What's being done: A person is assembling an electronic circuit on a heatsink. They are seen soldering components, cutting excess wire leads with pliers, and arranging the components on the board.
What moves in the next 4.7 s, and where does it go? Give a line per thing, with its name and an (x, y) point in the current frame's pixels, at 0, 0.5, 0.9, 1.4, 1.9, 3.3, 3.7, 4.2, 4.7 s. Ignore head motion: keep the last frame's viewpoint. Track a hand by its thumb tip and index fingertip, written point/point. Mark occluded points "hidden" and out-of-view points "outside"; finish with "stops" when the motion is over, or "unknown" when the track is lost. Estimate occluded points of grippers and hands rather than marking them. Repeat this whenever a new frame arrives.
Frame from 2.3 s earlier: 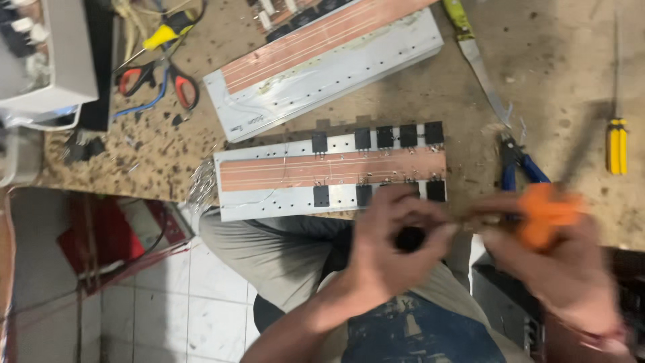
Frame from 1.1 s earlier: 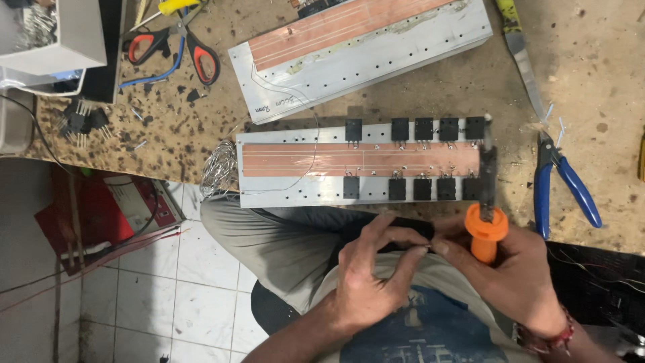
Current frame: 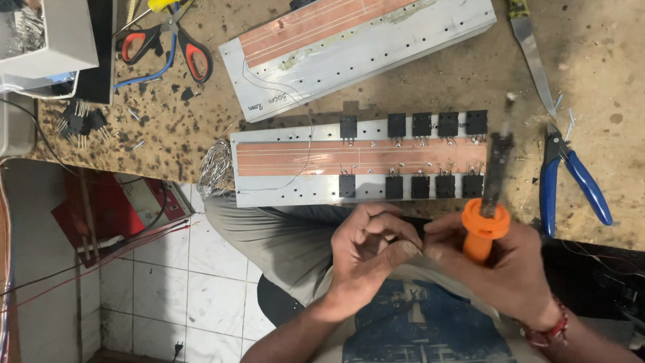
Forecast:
orange-handled soldering iron: (488, 214) (462, 235) (454, 226) (449, 194) (448, 178) (440, 203) (435, 186) (473, 191) (469, 197)
small resistor: (422, 251) (420, 261) (409, 262) (398, 234) (349, 206) (406, 205) (377, 187) (347, 167) (347, 159)
left hand: (412, 246)/(401, 216) (408, 264)/(398, 201) (397, 257)/(381, 214) (385, 242)/(355, 221) (348, 208)/(327, 193) (395, 211)/(383, 214) (374, 200)/(370, 189) (335, 179)/(328, 161) (333, 174)/(330, 164)
right hand: (432, 251)/(433, 231) (431, 261)/(416, 242) (423, 254)/(420, 255) (414, 224)/(411, 234) (461, 209)/(455, 179) (419, 208)/(429, 182) (422, 201)/(434, 167) (501, 213)/(497, 178) (493, 216)/(489, 180)

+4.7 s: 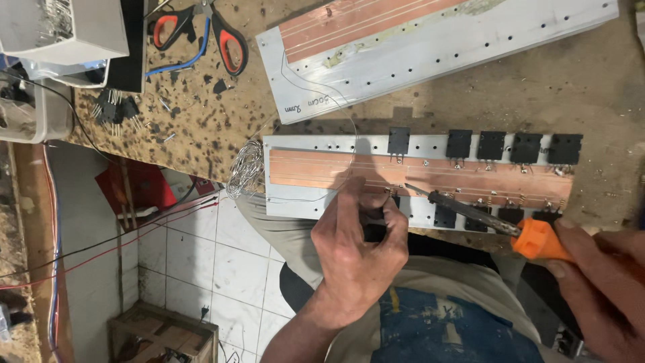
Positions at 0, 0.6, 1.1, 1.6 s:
left hand: (374, 205)/(373, 198) (375, 205)/(372, 184) stops

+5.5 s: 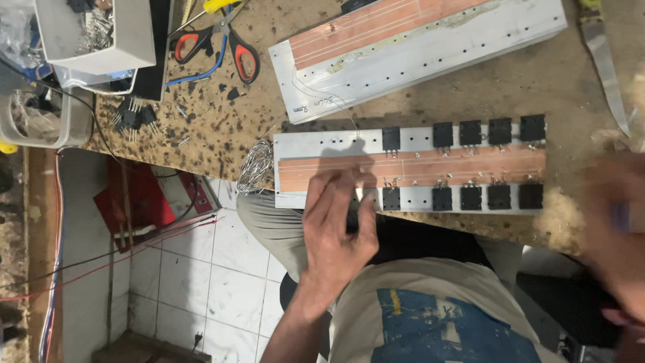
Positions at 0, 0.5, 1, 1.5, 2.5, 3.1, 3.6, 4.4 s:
left hand: (370, 192)/(363, 167) (366, 202)/(363, 181) (398, 195)/(390, 177) (404, 191)/(393, 172) (406, 181)/(396, 172) (397, 191)/(394, 187) (394, 186)/(394, 187) (392, 185)/(386, 171)
right hand: (567, 193)/(537, 189) (426, 192)/(417, 186) (467, 221)/(471, 202) (465, 220)/(467, 215) (443, 223)/(438, 208) (418, 205)/(426, 171) stops

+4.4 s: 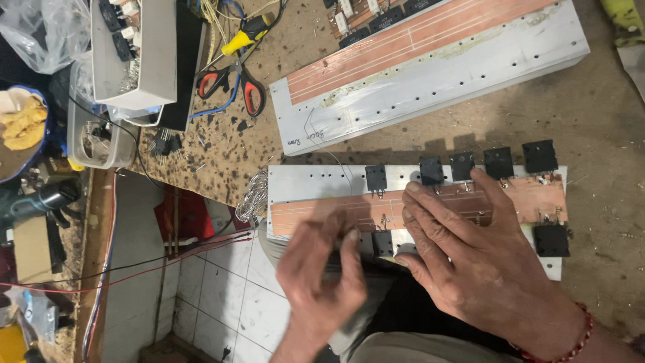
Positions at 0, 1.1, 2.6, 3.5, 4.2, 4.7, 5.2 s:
copper circuit board with black transistors: (415, 210) (411, 211) (400, 219) (405, 219) stops
left hand: (357, 231)/(352, 214) (379, 225)/(381, 194) (361, 263)/(361, 250) (371, 254)/(375, 239) (377, 265)/(379, 238) stops
right hand: (394, 249)/(408, 216) (403, 238)/(408, 240) (398, 207)/(403, 223) (397, 192)/(395, 218) (391, 198)/(381, 220) (389, 201)/(388, 223) (393, 199)/(395, 226)

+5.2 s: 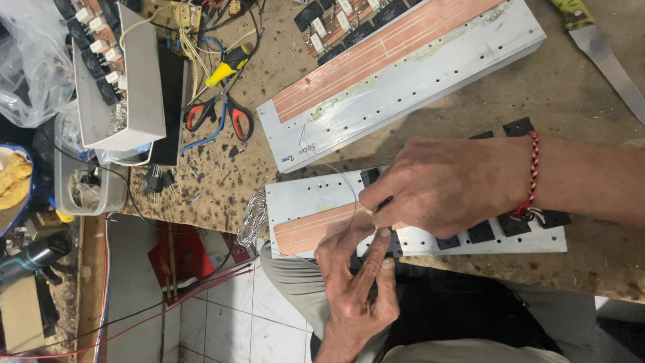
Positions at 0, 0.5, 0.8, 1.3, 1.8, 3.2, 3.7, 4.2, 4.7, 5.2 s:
left hand: (387, 257)/(385, 232) (387, 259)/(387, 230) (386, 257)/(386, 230) (383, 261)/(378, 234) (383, 260)/(378, 237) (388, 261)/(381, 244) (391, 244)/(396, 236) (385, 245)/(383, 238) (375, 235)/(359, 216) (369, 244)/(360, 234)
right hand: (392, 193)/(399, 219) (391, 193)/(399, 218) (403, 182)/(390, 212) (398, 192)/(412, 208) (378, 203)/(413, 211) (466, 189)/(457, 204) unknown

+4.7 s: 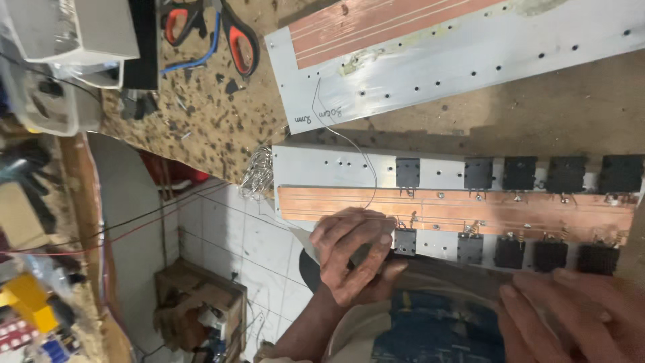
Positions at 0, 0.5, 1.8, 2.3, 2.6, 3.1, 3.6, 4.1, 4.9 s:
copper circuit board with black transistors: (451, 211) (451, 211) (429, 209) (430, 210) (441, 207) stops
left hand: (405, 266)/(389, 237) (389, 248)/(381, 237) (327, 224)/(344, 217) (340, 225)/(348, 218) (348, 238)/(346, 235) (407, 249)/(383, 229) (406, 244)/(384, 228) (397, 258)/(381, 235) (319, 245)/(297, 238)
right hand: (500, 306)/(501, 285) (423, 296)/(424, 257) (394, 258)/(389, 243) (400, 264)/(384, 244) (428, 315)/(437, 286) (499, 318)/(500, 309) (487, 294)/(504, 280) (482, 307)/(499, 284) (487, 289)/(492, 274)

